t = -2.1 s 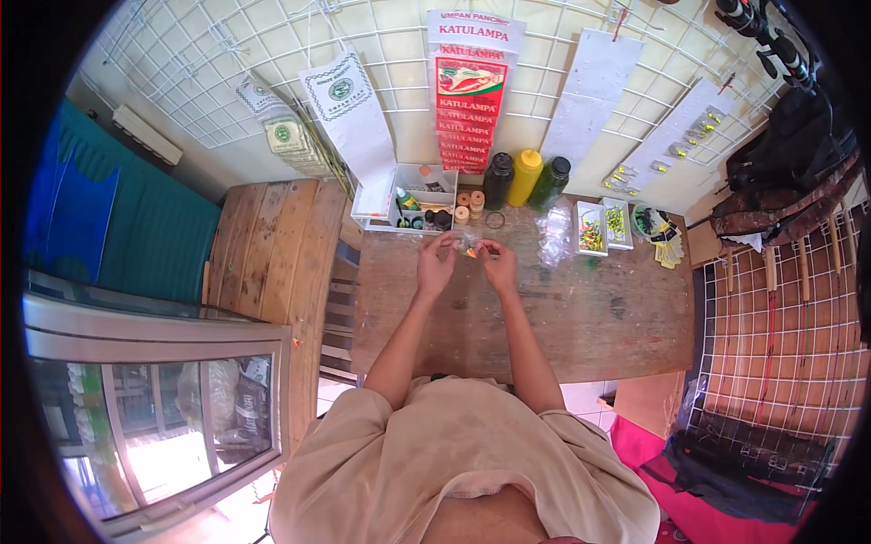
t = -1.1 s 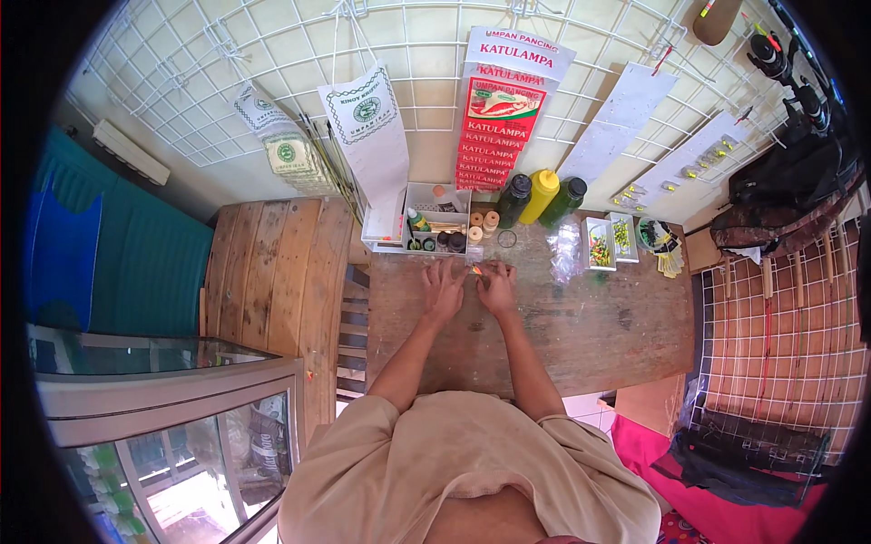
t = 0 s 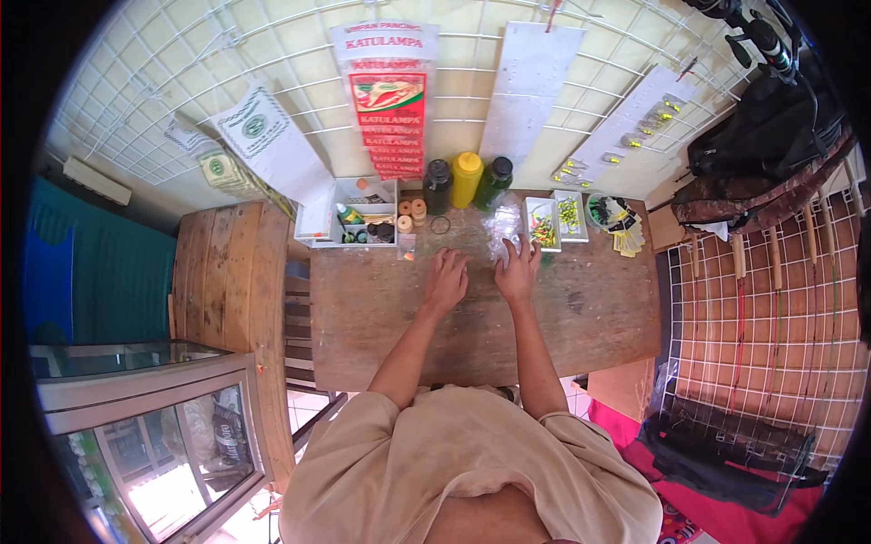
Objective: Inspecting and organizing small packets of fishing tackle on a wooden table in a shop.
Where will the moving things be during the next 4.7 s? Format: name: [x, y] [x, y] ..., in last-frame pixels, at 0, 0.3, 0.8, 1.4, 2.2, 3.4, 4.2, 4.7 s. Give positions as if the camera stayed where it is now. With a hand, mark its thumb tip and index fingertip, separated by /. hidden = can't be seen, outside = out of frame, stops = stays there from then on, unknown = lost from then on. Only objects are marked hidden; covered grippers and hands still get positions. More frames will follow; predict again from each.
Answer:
small clear plastic zip bag: hidden [500, 243] [501, 240] [509, 250] [534, 250] [521, 247] [539, 244] [537, 241]
left hand: [463, 272]/[467, 257] [489, 262]/[494, 243] [493, 259]/[497, 241] [518, 249]/[514, 245] [532, 248]/[530, 242] [523, 247]/[517, 242] [543, 254]/[544, 225] [539, 249]/[542, 227]
right hand: [501, 261]/[505, 240] [515, 251]/[514, 231] [515, 244]/[517, 237] [537, 246]/[546, 228] [544, 252]/[541, 245] [532, 248]/[532, 242] [548, 240]/[548, 233] [546, 238]/[546, 235]

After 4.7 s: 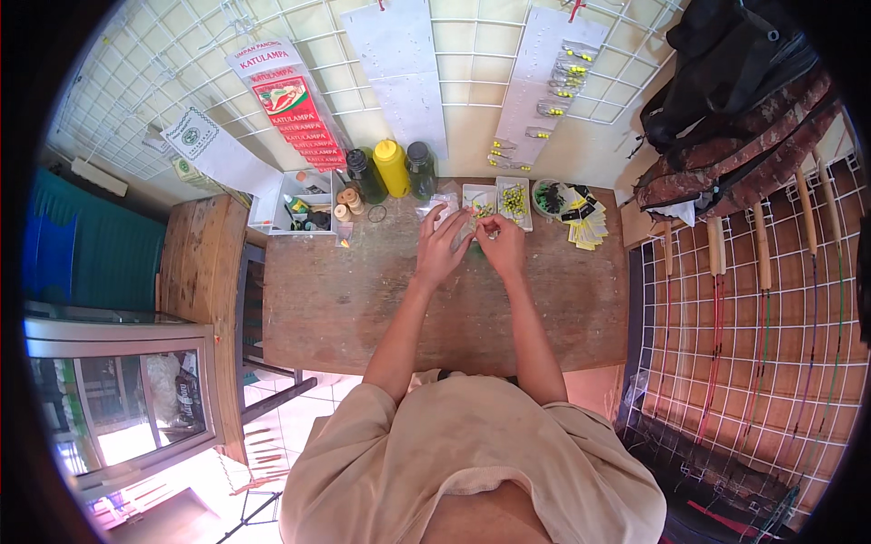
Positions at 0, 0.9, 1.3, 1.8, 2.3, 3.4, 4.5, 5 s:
small clear plastic zip bag: [468, 228] [470, 234] [463, 234] [446, 229] [449, 229] [458, 223] [457, 224] [451, 225]
right hand: [480, 226]/[482, 223] [487, 239]/[476, 229] [486, 241]/[471, 227] [492, 233]/[485, 222] [485, 230]/[482, 228] [486, 212]/[481, 206] [479, 217]/[471, 205] [477, 217]/[467, 205]

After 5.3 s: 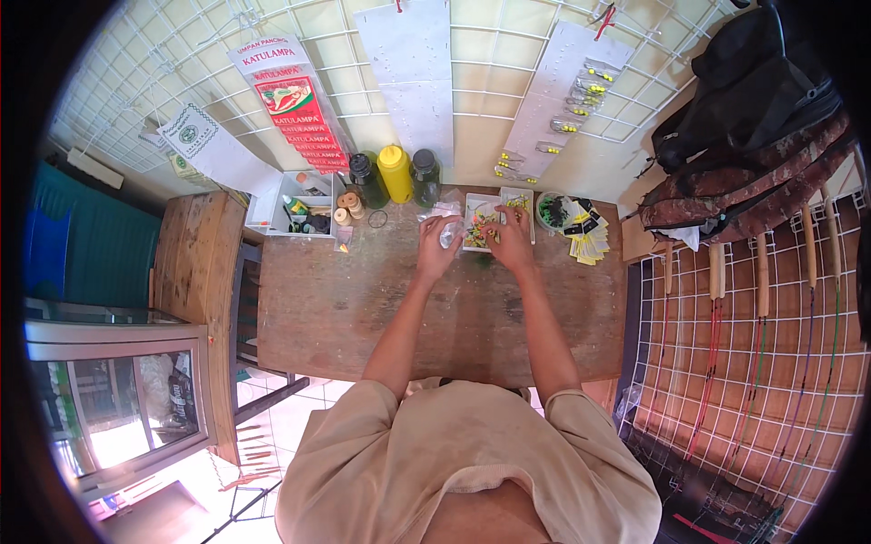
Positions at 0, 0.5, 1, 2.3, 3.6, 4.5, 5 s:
right hand: [488, 236]/[483, 230] [481, 242]/[484, 238] [481, 238]/[482, 234] [496, 239]/[494, 231] [491, 236]/[492, 232] [487, 219]/[489, 216] [518, 217]/[516, 208]

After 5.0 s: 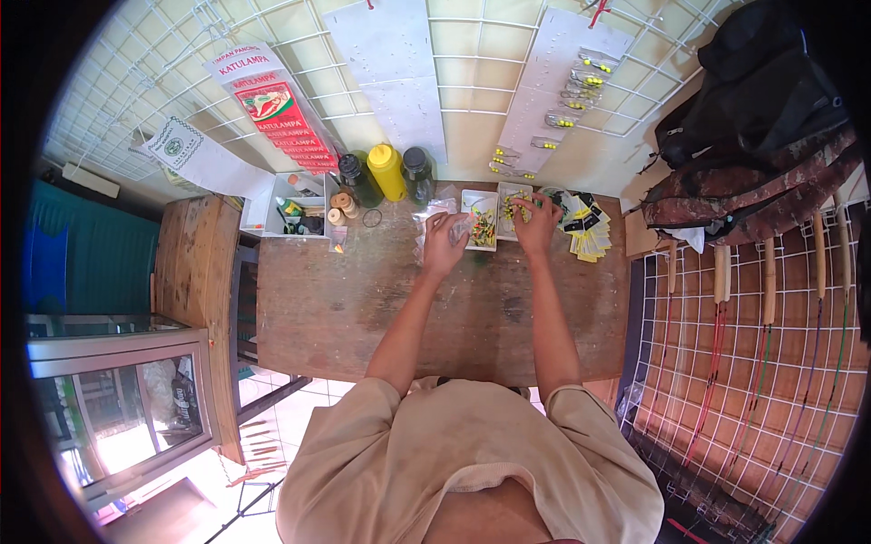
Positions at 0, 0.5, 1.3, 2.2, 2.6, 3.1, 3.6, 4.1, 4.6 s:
tiny yellow and orange fishing float: hidden hidden hidden [491, 216] [479, 220] [467, 222] hidden hidden hidden
right hand: [516, 213]/[514, 204] [496, 229]/[493, 223] [489, 228]/[489, 223] [493, 215]/[495, 205] [479, 221]/[488, 207] [475, 229]/[471, 206] [475, 225]/[466, 207] [494, 232]/[491, 225] [485, 232]/[486, 230]

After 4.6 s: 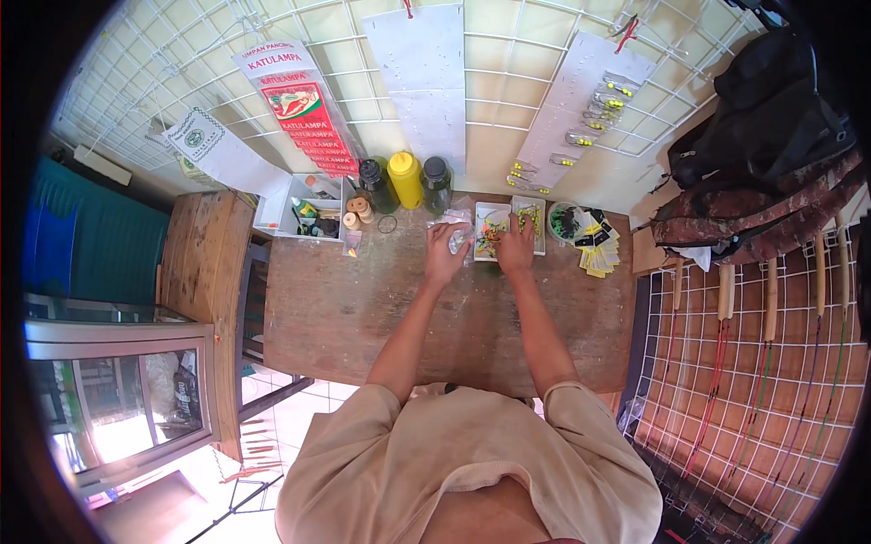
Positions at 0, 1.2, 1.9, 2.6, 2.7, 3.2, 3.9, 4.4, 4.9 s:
small clear plastic zip bag: [459, 241] [473, 241] [474, 239] stops
tiny yellow-green fishing float: hidden [507, 228] [502, 223] [491, 225] [490, 224] [491, 226] [486, 228] hidden hidden
left hand: [469, 242]/[464, 226] [480, 247]/[477, 228] [481, 245]/[478, 227] stops
right hand: [498, 243]/[498, 241] [510, 229]/[511, 221] [501, 224]/[509, 200] [497, 225]/[497, 221] [498, 222]/[498, 221] [499, 226]/[498, 223] [497, 234]/[492, 217] [513, 247]/[494, 230] [511, 245]/[490, 231]

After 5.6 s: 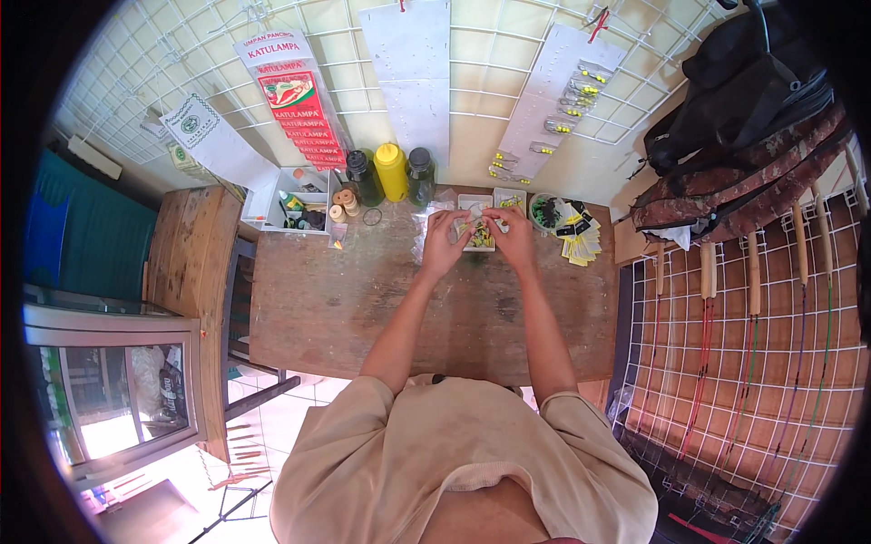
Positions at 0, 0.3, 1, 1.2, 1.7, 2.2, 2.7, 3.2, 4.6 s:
right hand: [487, 222]/[485, 212] [487, 225]/[480, 218] [503, 232]/[483, 220] [499, 234]/[477, 223] stops

